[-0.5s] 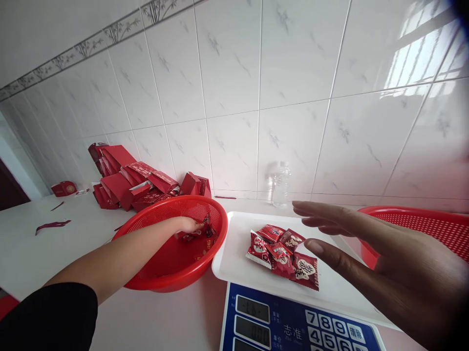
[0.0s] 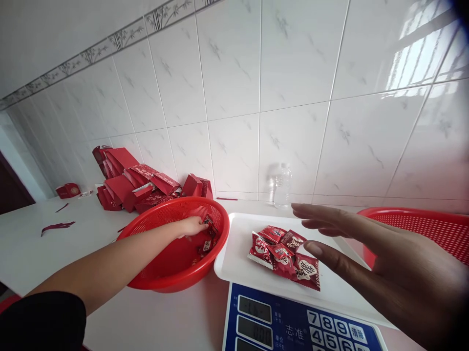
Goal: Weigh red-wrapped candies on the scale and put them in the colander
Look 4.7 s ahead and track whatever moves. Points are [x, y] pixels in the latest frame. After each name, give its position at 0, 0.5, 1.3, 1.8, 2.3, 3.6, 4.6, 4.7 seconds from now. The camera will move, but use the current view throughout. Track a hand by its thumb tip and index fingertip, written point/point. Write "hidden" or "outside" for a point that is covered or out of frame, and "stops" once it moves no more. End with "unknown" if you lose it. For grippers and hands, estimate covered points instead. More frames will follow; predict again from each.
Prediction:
red candy packet with large black character: hidden [210, 227] [192, 234] [276, 262] [271, 220] [289, 229] [289, 240] [288, 239]
left hand: [213, 225]/[207, 231] [219, 236]/[216, 227] [208, 227]/[205, 233] [265, 213]/[278, 234] [275, 219]/[273, 231] [281, 238]/[280, 217] [276, 245]/[278, 232] [272, 244]/[276, 235]
right hand: [304, 241]/[289, 208] [304, 240]/[287, 209] [309, 256]/[285, 220] [277, 233]/[302, 266] [282, 212]/[284, 235] [286, 240]/[296, 237] [308, 247]/[296, 233] [307, 244]/[294, 231]

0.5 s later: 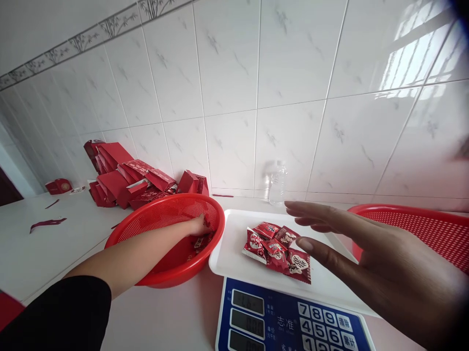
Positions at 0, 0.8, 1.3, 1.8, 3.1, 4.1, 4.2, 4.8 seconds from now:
red candy packet with large black character: [206, 223] [188, 231] [270, 257] [266, 217] [283, 225] [283, 235] [282, 234] [278, 237]
left hand: [214, 232]/[212, 224] [203, 224]/[200, 229] [260, 209]/[272, 230] [270, 215]/[267, 227] [276, 234]/[275, 213] [270, 241]/[273, 228] [266, 239]/[270, 231] [277, 249]/[278, 235]
right hand: [298, 236]/[282, 205] [302, 251]/[279, 216] [272, 229]/[295, 261] [276, 208]/[278, 231] [280, 236]/[289, 233] [302, 242]/[290, 229] [300, 239]/[289, 226] [308, 230]/[296, 221]

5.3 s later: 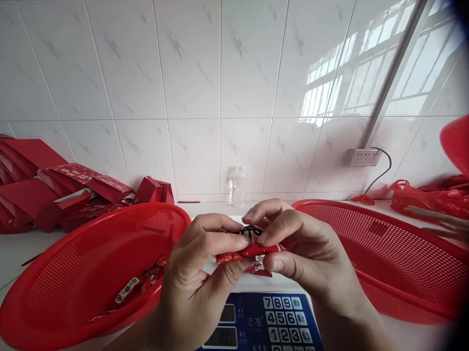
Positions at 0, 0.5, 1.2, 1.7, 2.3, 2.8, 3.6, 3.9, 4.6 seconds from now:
red candy packet with large black character: [248, 246] [245, 231] [254, 234] [252, 240] [241, 228] [185, 191] [181, 197] [187, 200] [195, 204]
bunch of red candy packets with white labels: [245, 258] [245, 258] [245, 258] [245, 258] [245, 258] [237, 244] [304, 204] hidden hidden
pair of dark red candy packets with white labels: [260, 265] [260, 265] [260, 265] [260, 265] [260, 265] [260, 265] [260, 265] [260, 265] [258, 243]
left hand: [246, 254]/[256, 247] [246, 251]/[246, 217] [250, 251]/[233, 208] [246, 247]/[249, 235] [224, 215]/[226, 206] [181, 193]/[185, 188] [178, 192]/[183, 191] [183, 195]/[187, 196] [190, 196]/[193, 197]
right hand: [266, 265]/[268, 253] [260, 229]/[258, 210] [265, 233]/[263, 219] [259, 250]/[247, 233] [265, 207]/[253, 223] [223, 264]/[221, 235] [292, 201]/[295, 203] [292, 230]/[293, 219] [250, 242]/[256, 243]

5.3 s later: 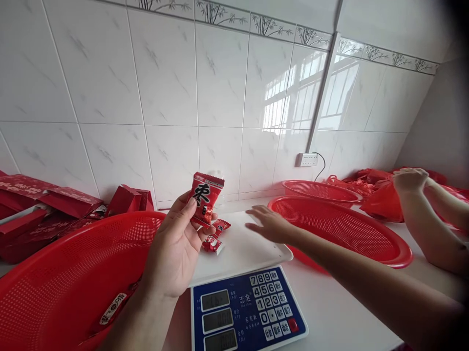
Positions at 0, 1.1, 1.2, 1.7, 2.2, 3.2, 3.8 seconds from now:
red plastic colander: [79, 289] [79, 289] [79, 289] [79, 289] [79, 289] [79, 289] [102, 281]
red candy packet with large black character: [204, 200] [225, 208] [227, 209] [227, 210] [223, 211] [233, 236] [233, 236]
pair of red and white candy packets: [215, 238] [261, 217] [280, 210] hidden hidden hidden hidden
left hand: [197, 196]/[200, 195] [220, 206]/[220, 200] [222, 207]/[222, 202] [225, 207]/[224, 202] [220, 205]/[218, 198] [197, 242]/[193, 222] outside
right hand: [245, 224]/[245, 212] [260, 220]/[253, 211] [278, 211]/[272, 203] [266, 207]/[261, 205] [231, 194]/[225, 213] [245, 217]/[236, 210] [243, 210]/[235, 208]

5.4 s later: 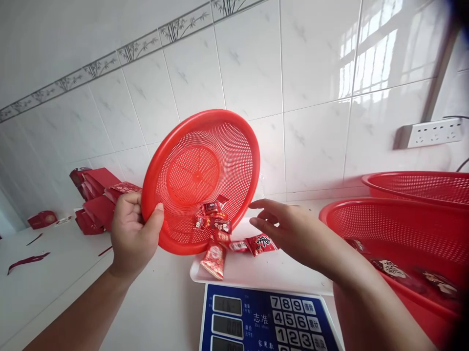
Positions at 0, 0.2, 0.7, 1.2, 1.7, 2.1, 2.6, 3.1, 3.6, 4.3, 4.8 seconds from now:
red plastic colander: [201, 181] [206, 178] [174, 174] [158, 200] [142, 228] [127, 252] stops
red candy with black label: hidden hidden hidden hidden hidden hidden [228, 231] [235, 221] [264, 193] [251, 222] [263, 207]
small red and gold candy: hidden hidden hidden [212, 245] [212, 245] [212, 245] [212, 245] [212, 245] [220, 238] [223, 217] [242, 206]
red packet with gold pattern: [214, 259] [225, 267] [225, 267] [225, 267] [225, 267] [229, 266] [251, 259] stops
left hand: [163, 206]/[149, 203] [167, 208]/[154, 207] [127, 207]/[100, 215] unknown
right hand: [256, 217]/[249, 210] [257, 217]/[247, 211] [257, 218]/[248, 211] [253, 221]/[246, 214] [253, 221]/[248, 214] [250, 223]/[245, 215] [252, 221]/[247, 213] [250, 223]/[245, 212] [257, 201]/[252, 194] [236, 229]/[230, 219] [247, 211]/[241, 210]

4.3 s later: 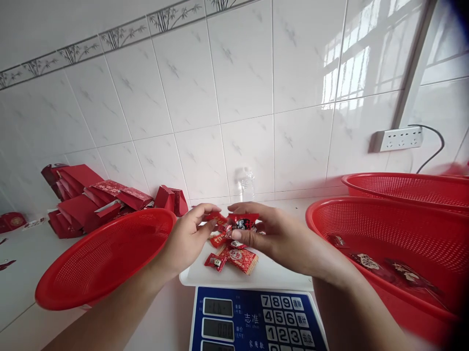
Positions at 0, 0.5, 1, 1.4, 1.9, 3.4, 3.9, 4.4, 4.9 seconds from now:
red candy with black label: [243, 222] [256, 207] [269, 193] [265, 195] [260, 203] [268, 198] stops
small red and gold candy: [215, 218] [236, 207] [239, 223] [244, 228] [244, 228] hidden hidden hidden hidden
maroon candy packet: hidden hidden hidden [225, 218] [240, 189] [258, 186] stops
left hand: [219, 220]/[221, 213] [241, 203]/[244, 200] [240, 229]/[240, 228] [226, 213]/[231, 213] [240, 178]/[239, 176] [257, 245]/[253, 228] [257, 234]/[257, 237] unknown
right hand: [228, 230]/[222, 220] [239, 212]/[234, 210] [251, 193]/[249, 192] [249, 196]/[248, 197] [239, 211]/[230, 199] [246, 199]/[245, 201] [246, 203]/[243, 198] [247, 204]/[245, 198] [248, 203]/[246, 195]

